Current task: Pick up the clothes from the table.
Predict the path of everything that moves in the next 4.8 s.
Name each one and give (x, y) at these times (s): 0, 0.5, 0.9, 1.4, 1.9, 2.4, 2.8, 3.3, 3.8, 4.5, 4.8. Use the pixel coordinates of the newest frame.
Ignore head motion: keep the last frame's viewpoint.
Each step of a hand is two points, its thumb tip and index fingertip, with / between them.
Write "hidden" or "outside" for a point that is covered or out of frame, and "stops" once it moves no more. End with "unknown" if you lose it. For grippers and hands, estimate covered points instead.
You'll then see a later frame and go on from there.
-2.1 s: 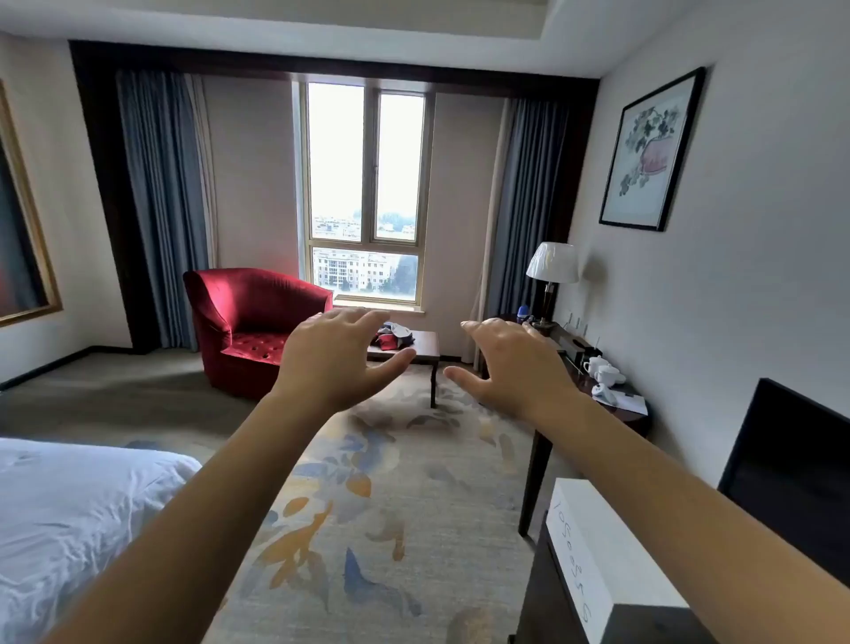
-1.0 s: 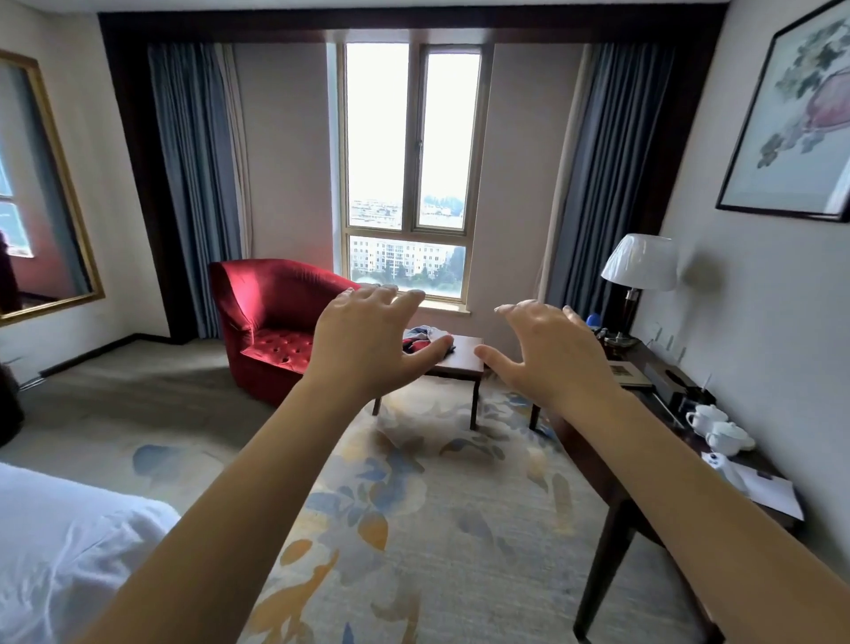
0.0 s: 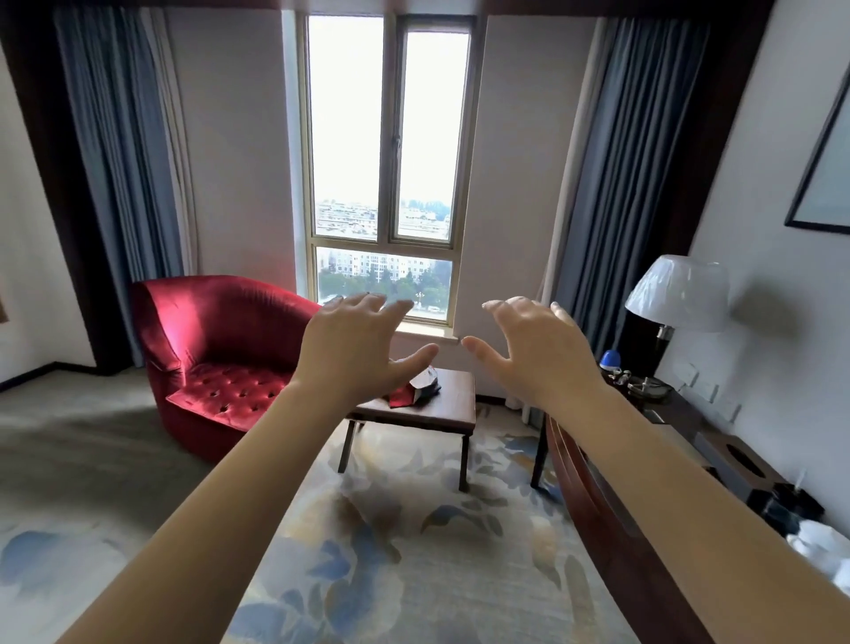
left hand: (434, 345)/(409, 304) (458, 281)/(436, 258) (442, 265)/(426, 248) (419, 246)/(408, 236) (425, 236)/(414, 230) (423, 235)/(414, 229) (416, 232)/(410, 226) (409, 269)/(404, 267) (412, 317)/(406, 321) (411, 355)/(406, 357) (404, 373)/(406, 360)
right hand: (464, 338)/(487, 303) (472, 282)/(484, 262) (448, 270)/(459, 256) (430, 250)/(440, 242) (431, 237)/(439, 232) (430, 237)/(436, 234) (423, 232)/(430, 229) (420, 270)/(425, 265) (415, 325)/(419, 320) (411, 364)/(415, 358) (414, 378)/(412, 362)

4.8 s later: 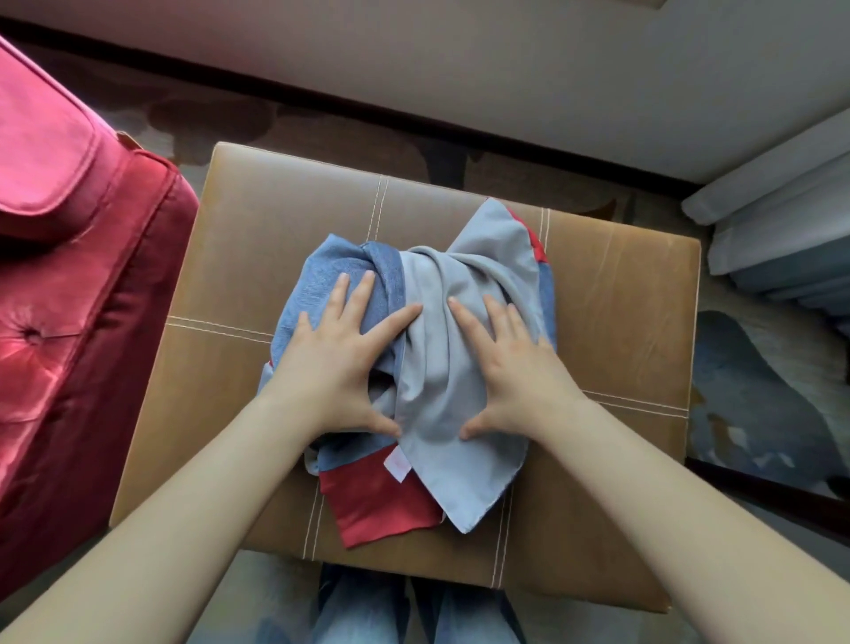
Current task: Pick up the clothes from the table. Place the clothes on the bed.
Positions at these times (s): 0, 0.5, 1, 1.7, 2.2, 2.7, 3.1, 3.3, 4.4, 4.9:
red, blue and grey cloth: (414, 369) (406, 366) (408, 369) (483, 210) hidden hidden hidden hidden hidden hidden
left hand: (403, 435)/(416, 303) (388, 383)/(412, 300) (376, 364)/(398, 325) (406, 172)/(468, 17) unknown
right hand: (458, 436)/(452, 298) (446, 396)/(422, 293) (454, 368)/(426, 307) (628, 184)/outside unknown

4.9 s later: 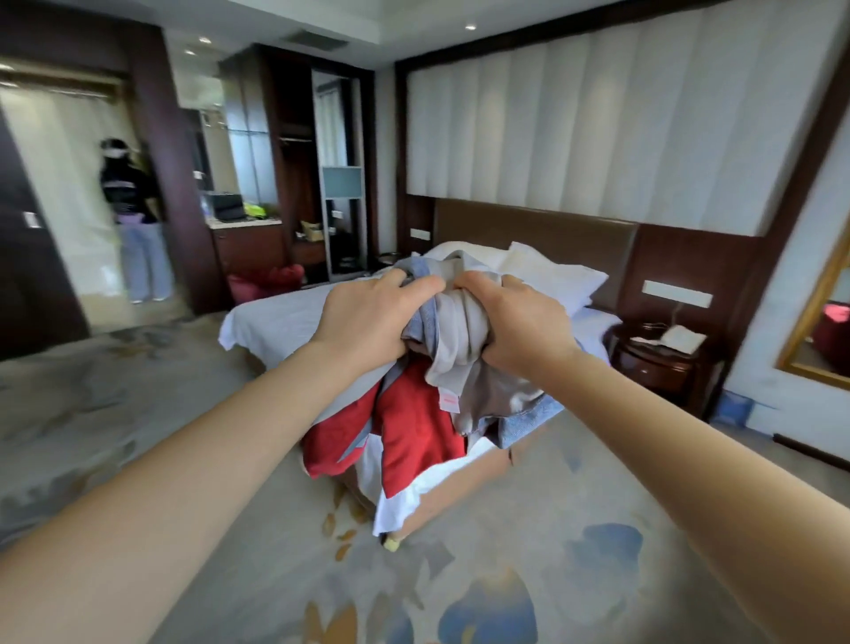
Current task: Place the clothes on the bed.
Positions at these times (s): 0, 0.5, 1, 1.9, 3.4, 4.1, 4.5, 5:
red, blue and grey cloth: (432, 368) (327, 306) (241, 279) (217, 229) (236, 211) (270, 210) (284, 209) (320, 219)
left hand: (398, 332)/(432, 285) (298, 284)/(323, 242) (221, 263)/(238, 232) (209, 215)/(210, 194) (228, 201)/(235, 185) (266, 200)/(273, 187) (282, 199)/(289, 189) (319, 211)/(327, 200)
right hand: (481, 336)/(459, 280) (360, 281)/(338, 238) (273, 264)/(256, 228) (238, 214)/(222, 191) (252, 200)/(244, 183) (286, 202)/(281, 186) (300, 204)/(297, 188) (334, 215)/(333, 200)

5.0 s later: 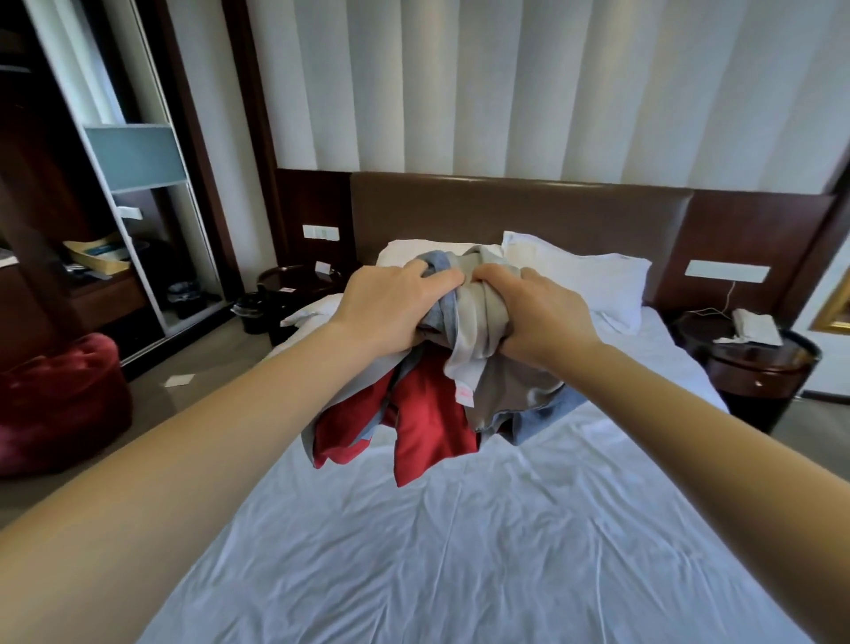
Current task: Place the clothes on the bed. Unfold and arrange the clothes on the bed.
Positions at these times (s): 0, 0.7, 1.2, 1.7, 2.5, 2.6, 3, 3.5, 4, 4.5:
red, blue and grey cloth: (438, 359) (453, 377) (449, 426) (452, 489) (447, 550) (446, 551) (444, 556) (443, 552) (445, 548) (461, 548)
left hand: (425, 327)/(450, 276) (441, 356)/(469, 316) (431, 406)/(456, 381) (440, 466)/(462, 451) (436, 561)/(459, 534) (437, 559)/(460, 532) (446, 571)/(460, 532) (442, 581)/(461, 533) (448, 537)/(476, 522) (471, 518)/(482, 529)
right hand: (501, 333)/(478, 273) (499, 362)/(486, 317) (482, 419)/(474, 378) (483, 493)/(477, 453) (485, 573)/(476, 532) (488, 577)/(477, 535) (484, 581)/(476, 536) (480, 585)/(476, 535) (450, 567)/(488, 536) (510, 558)/(502, 549)

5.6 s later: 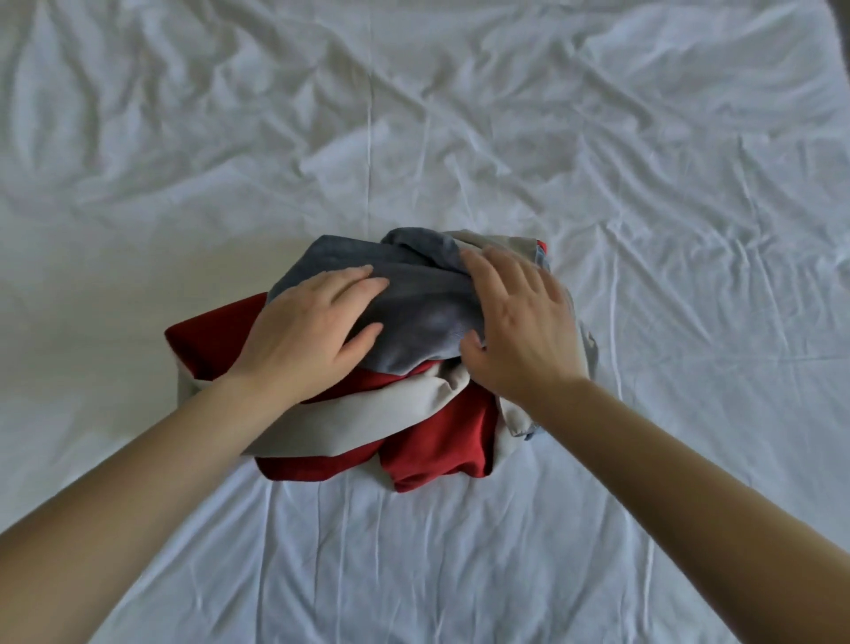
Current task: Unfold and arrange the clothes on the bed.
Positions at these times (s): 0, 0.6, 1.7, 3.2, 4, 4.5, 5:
red, blue and grey cloth: (396, 356) (365, 357) (229, 391) (219, 419) (248, 395) (252, 379) (290, 363)
left hand: (376, 321)/(376, 276) (245, 460)/(264, 414) (1, 454)/(37, 419) (181, 483)/(201, 473) (328, 367)/(359, 349) (330, 284)/(352, 285) (358, 212)/(373, 215)
right hand: (470, 328)/(465, 250) (301, 440)/(300, 433) (69, 469)/(62, 430) (293, 509)/(279, 477) (420, 390)/(402, 367) (404, 320)/(408, 320) (446, 237)/(437, 248)

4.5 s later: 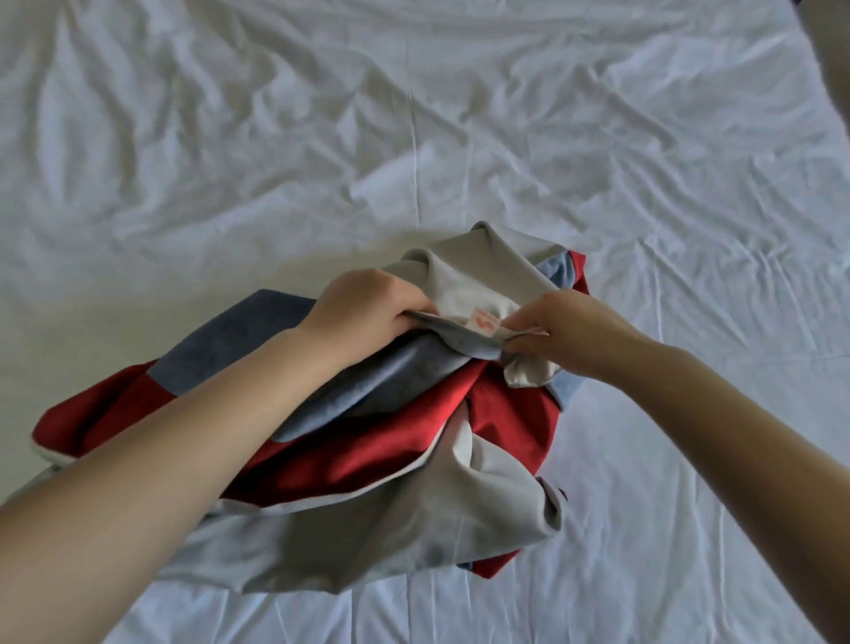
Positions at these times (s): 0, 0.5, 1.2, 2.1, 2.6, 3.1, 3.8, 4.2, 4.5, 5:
red, blue and grey cloth: (352, 412) (384, 392) (463, 365) (428, 364) (411, 325) (412, 314) (435, 328) (438, 336) (438, 335) (466, 328)
left hand: (430, 312)/(447, 311) (446, 239)/(454, 241) (529, 216)/(540, 201) (430, 264)/(439, 256) (381, 231)/(385, 217) (490, 288)/(478, 264) (540, 312)/(545, 317) (607, 384)/(576, 339) (562, 359)/(573, 369) (530, 364)/(551, 333)
right hand: (499, 343)/(499, 343) (529, 260)/(518, 271) (672, 211)/(654, 224) (524, 224)/(501, 197) (490, 246)/(467, 220) (540, 268)/(526, 263) (683, 291)/(670, 299) (610, 323)/(600, 314) (600, 321)/(599, 329) (763, 354)/(748, 358)

